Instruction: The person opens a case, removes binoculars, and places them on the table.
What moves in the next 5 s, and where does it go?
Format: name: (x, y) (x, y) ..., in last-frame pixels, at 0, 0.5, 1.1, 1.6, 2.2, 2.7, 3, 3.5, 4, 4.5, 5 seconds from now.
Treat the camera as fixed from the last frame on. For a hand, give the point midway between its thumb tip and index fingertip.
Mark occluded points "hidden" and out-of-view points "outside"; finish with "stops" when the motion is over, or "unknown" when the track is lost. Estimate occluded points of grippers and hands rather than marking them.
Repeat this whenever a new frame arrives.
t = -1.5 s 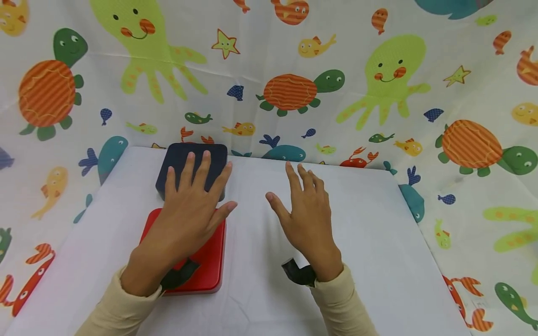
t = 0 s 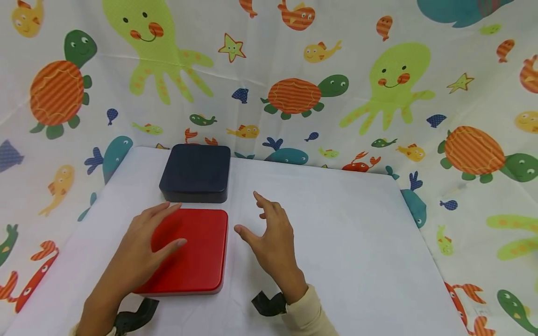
red square lid: (183, 249) (183, 249) (183, 249) (182, 249) (188, 247) (207, 244) (222, 243) (247, 241) (266, 241) (279, 243) (283, 246)
left hand: (176, 226) (163, 236) (152, 241) (152, 241) (155, 241) (175, 237) (190, 235) (216, 234) (235, 234) (250, 237) (256, 240)
right hand: (239, 210) (227, 226) (215, 237) (213, 241) (219, 237) (239, 235) (252, 236) (276, 237) (294, 239) (305, 241) (309, 244)

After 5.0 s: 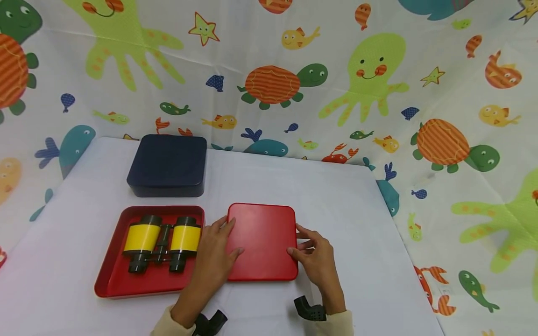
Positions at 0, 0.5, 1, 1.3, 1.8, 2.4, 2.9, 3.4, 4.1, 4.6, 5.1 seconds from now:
left hand: (234, 235) (234, 239) (234, 239) (234, 241) (237, 234) (186, 227) (145, 229) (138, 236) (132, 245) (130, 247) (122, 244)
right hand: (288, 238) (285, 241) (285, 243) (284, 245) (279, 231) (235, 220) (195, 225) (179, 233) (177, 240) (179, 240) (180, 237)

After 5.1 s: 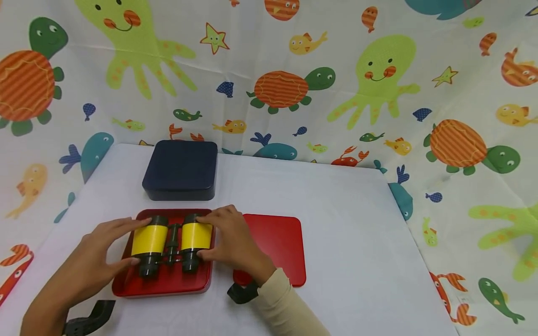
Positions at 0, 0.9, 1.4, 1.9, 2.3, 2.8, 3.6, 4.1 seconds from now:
yellow and black binoculars: (172, 244) (222, 246) (248, 247) (270, 246) (283, 244) (300, 244) (322, 244) (335, 246)
left hand: (137, 244) (190, 244) (218, 246) (242, 244) (258, 240) (276, 240) (301, 238) (315, 239)
right hand: (191, 238) (241, 241) (267, 243) (289, 244) (302, 242) (319, 243) (339, 244) (353, 246)

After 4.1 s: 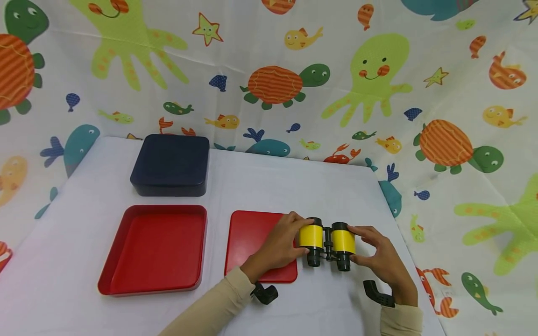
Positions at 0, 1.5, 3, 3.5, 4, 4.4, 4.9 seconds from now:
left hand: (308, 236) (317, 238) (260, 198) (231, 189) (202, 179) (186, 171) (167, 164)
right hand: (344, 243) (351, 244) (294, 198) (265, 185) (242, 174) (229, 167) (214, 164)

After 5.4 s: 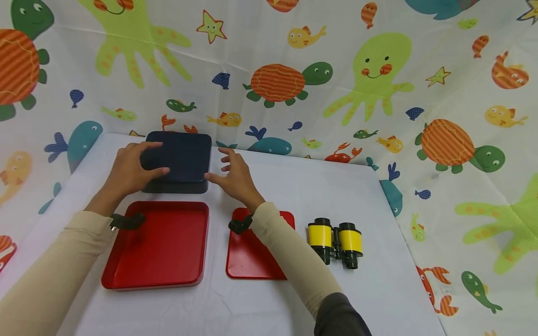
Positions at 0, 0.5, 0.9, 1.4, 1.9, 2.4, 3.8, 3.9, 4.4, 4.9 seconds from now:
dark blue square lid: (174, 157) (174, 156) (174, 157) (173, 156) (173, 153) (174, 151) (228, 159) (231, 159) (246, 164) (254, 167)
left hand: (157, 157) (149, 156) (145, 159) (145, 159) (145, 159) (145, 159) (201, 164) (205, 165) (220, 168) (230, 171)
right hand: (206, 161) (202, 160) (198, 162) (198, 163) (197, 162) (200, 160) (251, 169) (254, 170) (267, 174) (273, 177)

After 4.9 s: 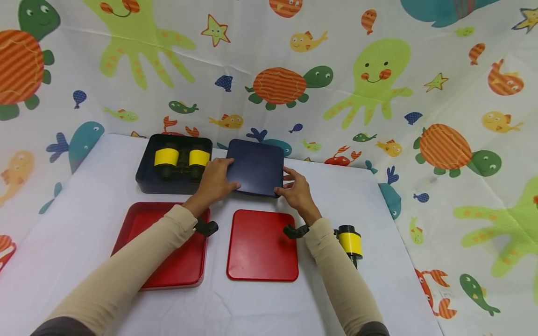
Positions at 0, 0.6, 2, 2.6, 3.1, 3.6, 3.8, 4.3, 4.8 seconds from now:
left hand: (231, 171) (233, 177) (235, 180) (231, 167) (207, 160) (182, 154) (173, 154) (161, 157) (158, 159)
right hand: (274, 178) (276, 182) (275, 183) (257, 167) (234, 159) (214, 157) (208, 157) (197, 160) (192, 159)

